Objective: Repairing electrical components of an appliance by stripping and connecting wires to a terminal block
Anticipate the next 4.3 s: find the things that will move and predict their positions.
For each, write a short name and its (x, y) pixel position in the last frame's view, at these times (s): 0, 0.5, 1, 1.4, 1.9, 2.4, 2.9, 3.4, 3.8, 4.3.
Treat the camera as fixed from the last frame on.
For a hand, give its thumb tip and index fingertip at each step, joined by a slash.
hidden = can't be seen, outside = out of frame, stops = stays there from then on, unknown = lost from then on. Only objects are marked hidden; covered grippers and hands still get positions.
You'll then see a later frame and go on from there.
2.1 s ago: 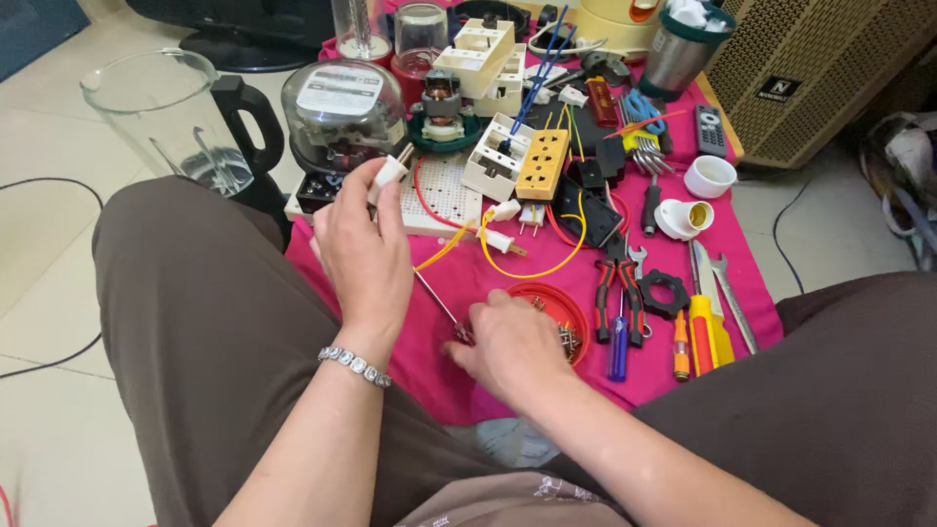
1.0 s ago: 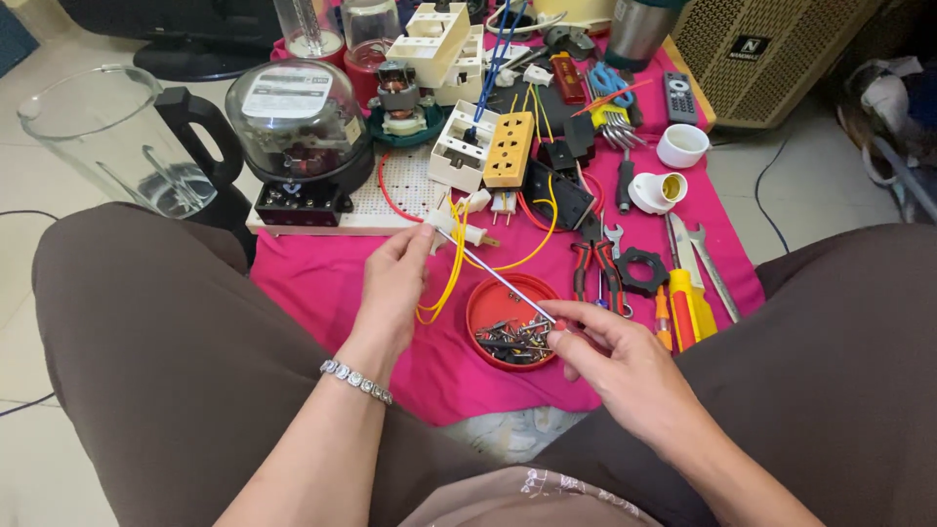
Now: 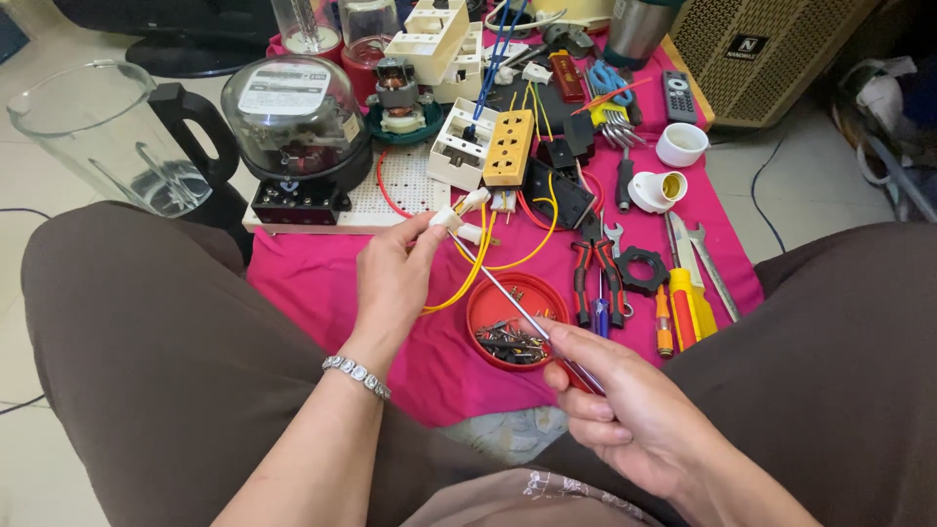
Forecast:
long red-handled screwdriver: (539, 328) (538, 319) (551, 337) (556, 330) (563, 340) (569, 340) (570, 344) (565, 327) stops
white two-pin plug body: (445, 220) (449, 232) (460, 236) (461, 233) (467, 234) (476, 239) (478, 242) (482, 246) (481, 247) (483, 254)
pair of short yellow wires: (466, 284) (473, 297) (476, 308) (480, 310) (489, 311) (494, 317) (499, 321) (500, 333) (502, 336) (502, 346)
left hand: (437, 233)/(433, 218) (443, 242)/(438, 230) (454, 245)/(447, 234) (460, 240)/(448, 233) (462, 242)/(454, 234) (473, 247)/(462, 239) (472, 254)/(473, 243) (470, 263)/(477, 248) (469, 265)/(474, 250) (472, 270)/(473, 255)
right hand: (561, 336)/(519, 323) (561, 368)/(547, 320) (551, 361)/(540, 353) (557, 341)/(549, 348) (550, 340)/(538, 333) (551, 333)/(546, 334) (544, 332)/(548, 320) (551, 324)/(545, 314) (545, 327)/(540, 317) (541, 332)/(536, 317)

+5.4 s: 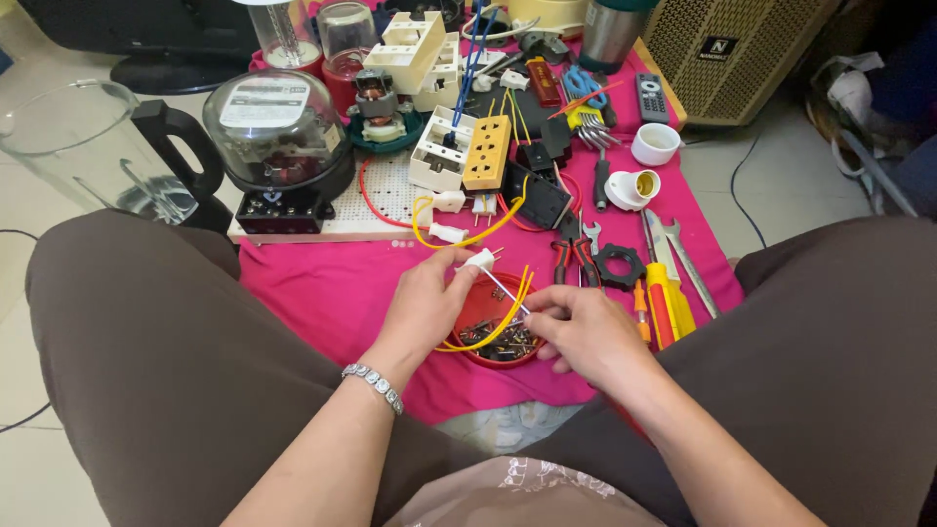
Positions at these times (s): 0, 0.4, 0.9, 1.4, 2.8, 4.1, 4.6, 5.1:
long red-handled screwdriver: (556, 344) (565, 340) (567, 338) (601, 336) (555, 318) stops
white two-pin plug body: (480, 261) (485, 271) (473, 256) (445, 240) (436, 240) (441, 238) (447, 241) (471, 261)
pair of short yellow wires: (495, 332) (491, 333) (490, 334) (414, 300) (422, 303) (422, 300) (429, 301) (470, 317)
small orange tester screwdriver: (641, 309) (641, 309) (641, 309) (641, 309) (641, 309) (641, 239) (633, 261) (517, 291)
left hand: (470, 274)/(474, 263) (473, 283)/(482, 265) (458, 261)/(463, 255) (425, 240)/(445, 246) (423, 243)/(432, 249) (424, 245)/(442, 245) (440, 250)/(456, 248) (465, 270)/(459, 267)
right hand: (533, 325)/(528, 314) (544, 331)/(537, 322) (547, 331)/(539, 323) (589, 299)/(582, 278) (616, 301)/(641, 289) (665, 245)/(651, 239) (653, 274)/(646, 265) (515, 303)/(503, 285)

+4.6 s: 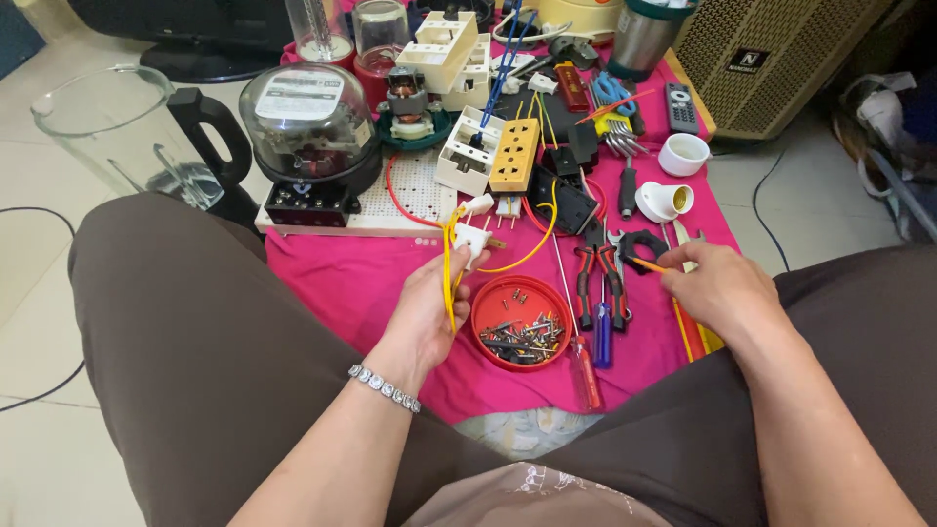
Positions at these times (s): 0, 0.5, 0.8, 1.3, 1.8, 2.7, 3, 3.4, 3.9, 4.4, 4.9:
white two-pin plug body: (470, 242) (492, 262) (495, 266) (505, 287) (512, 293) (373, 210) (404, 219) (520, 266) (511, 281) (520, 274) (506, 269)
pair of short yellow wires: (449, 300) (489, 318) (499, 328) (509, 341) (516, 350) (438, 273) (393, 250) (453, 244) (461, 249) stops
small orange tester screwdriver: (659, 269) (549, 298) (542, 303) (551, 307) (561, 311) (558, 293) (555, 291) (558, 292) (566, 283) (573, 284) (564, 282)
left hand: (463, 250)/(478, 248) (487, 271)/(479, 267) (501, 279)/(491, 265) (514, 298)/(505, 287) (510, 291)/(510, 289) (373, 216)/(368, 208) (426, 231)/(387, 197) (528, 291)/(528, 235) (533, 297)/(524, 253) (514, 269)/(517, 249) (495, 258)/(518, 264)
right hand: (676, 284)/(667, 274) (540, 307)/(526, 288) (537, 306)/(520, 292) (541, 314)/(528, 310) (576, 319)/(568, 313) (579, 304)/(570, 287) (562, 295)/(552, 288) (553, 252)/(542, 258) (538, 271)/(535, 274) stops

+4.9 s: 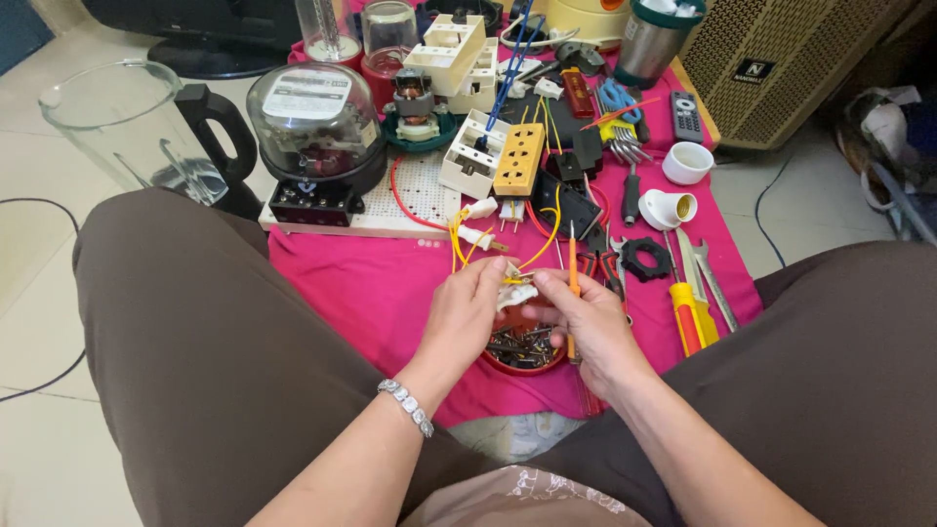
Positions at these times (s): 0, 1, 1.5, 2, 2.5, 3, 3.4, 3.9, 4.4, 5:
white two-pin plug body: (509, 274) (439, 259) (436, 254) (436, 255) (438, 258) (438, 257) (436, 255) (435, 257) (475, 258) (457, 277)
white plug cover: (517, 296) (625, 242) (612, 226) stops
pair of short yellow wires: (461, 256) (452, 327) (455, 322) (453, 319) (455, 322) (455, 320) (454, 319) (454, 323) (465, 317) (461, 329)
small orange tester screwdriver: (574, 288) (671, 256) (639, 262) (676, 281) (668, 303) (613, 294) (631, 300) (683, 297) (547, 295) (500, 317)
red and black pliers: (600, 262) (600, 262) (594, 276) (636, 300) (634, 314) stops
blue-handled screwdriver: (591, 348) (591, 348) (591, 348) (591, 348) (591, 348) (595, 328) (622, 349) (673, 335) (671, 326) (671, 326)
left hand: (499, 263)/(521, 269) (447, 240)/(443, 241) (438, 241)/(445, 245) (437, 241)/(442, 242) (440, 245)/(446, 245) (441, 243)/(444, 247) (439, 242)/(443, 246) (435, 244)/(444, 245) (459, 248)/(477, 250) (452, 232)/(474, 246)
right hand: (538, 277)/(536, 275) (648, 227)/(661, 233) (616, 279)/(624, 270) (654, 307)/(676, 321) (654, 326)/(681, 330) (596, 316)/(621, 318) (606, 332)/(644, 339) (655, 322)/(702, 323) (539, 310)/(525, 281) (495, 329)/(473, 295)

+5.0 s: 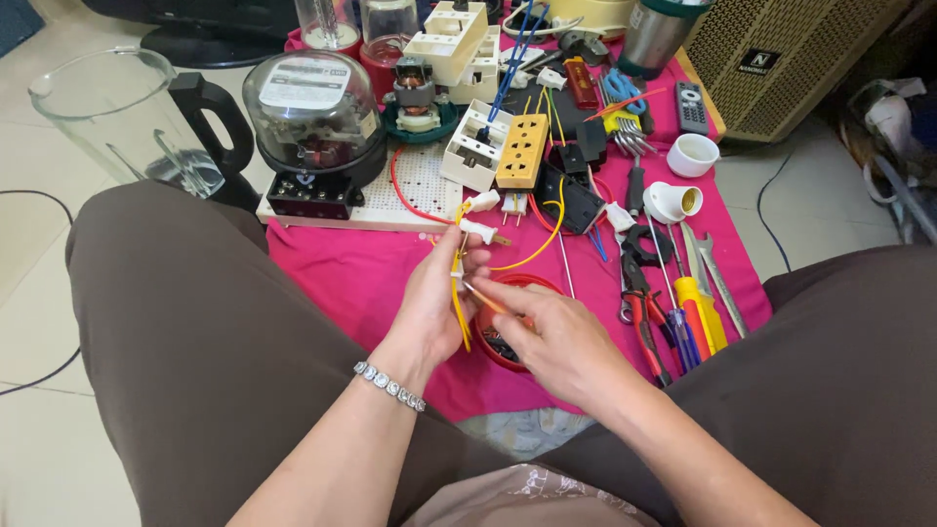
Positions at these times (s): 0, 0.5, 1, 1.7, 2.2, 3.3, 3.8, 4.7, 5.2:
white two-pin plug body: (458, 269) (464, 269) hidden hidden (422, 216) (498, 289) hidden hidden (389, 284)
pair of short yellow wires: (463, 322) (466, 328) (467, 330) (468, 334) (449, 282) (429, 266) (500, 247) (424, 284) (425, 349)
small orange tester screwdriver: (502, 310) (487, 306) (490, 303) (495, 299) (527, 307) (571, 294) (623, 271) (573, 282) (567, 273)
left hand: (453, 224)/(476, 238) (457, 223)/(476, 250) (436, 246)/(449, 263) (413, 248)/(427, 260) (433, 200)/(435, 187) (519, 308)/(529, 257) (437, 262)/(450, 242) (375, 279)/(393, 260) (403, 316)/(415, 270)
right hand: (497, 322)/(475, 288) (501, 320)/(457, 276) (477, 331)/(443, 282) (511, 315)/(478, 274) (539, 327)/(505, 293) (534, 272)/(531, 277) (593, 244)/(596, 237) (535, 273)/(538, 266) (533, 284)/(539, 276)

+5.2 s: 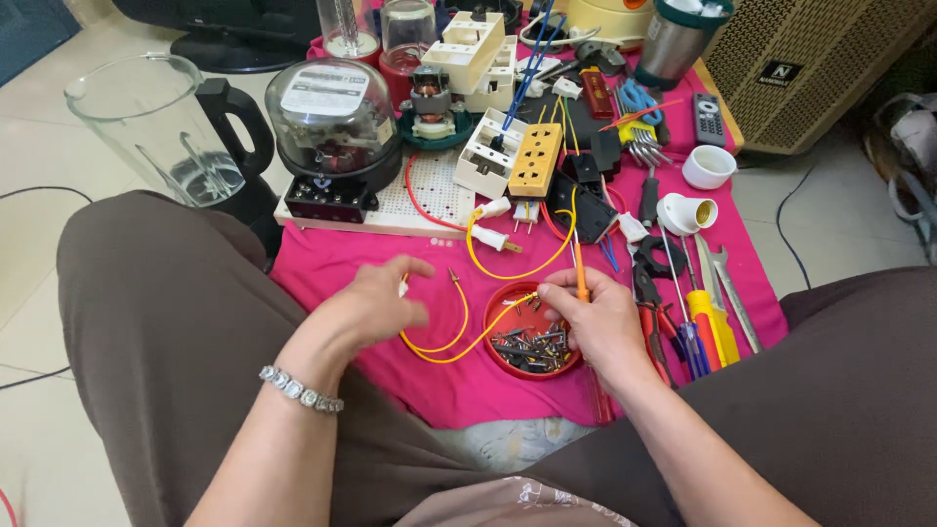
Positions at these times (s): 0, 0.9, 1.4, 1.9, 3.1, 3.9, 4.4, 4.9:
long red-handled screwdriver: (594, 388) (594, 388) (594, 388) (594, 388) (594, 388) (610, 348) (575, 338) (574, 340)
white two-pin plug body: (403, 288) (650, 235) (629, 220) stops
pair of short yellow wires: (436, 354) (403, 336) (402, 342) (453, 338) (453, 327) (390, 302) (449, 330) (449, 330)
small orange tester screwdriver: (581, 284) (673, 271) (635, 283) (613, 297) (600, 303) (610, 310) stops
left hand: (415, 321)/(429, 275) (509, 280)/(514, 272) (524, 329)/(522, 319) (484, 270)/(480, 262) (472, 256)/(472, 256) (468, 261)/(478, 264) (466, 249)/(470, 252) (462, 251)/(474, 250)
right hand: (546, 294)/(553, 286) (654, 247)/(654, 248) (615, 284)/(620, 256) (603, 317)/(613, 300) (595, 326)/(603, 337) (612, 375)/(595, 352) (584, 358)/(572, 331) (589, 354)/(567, 343)

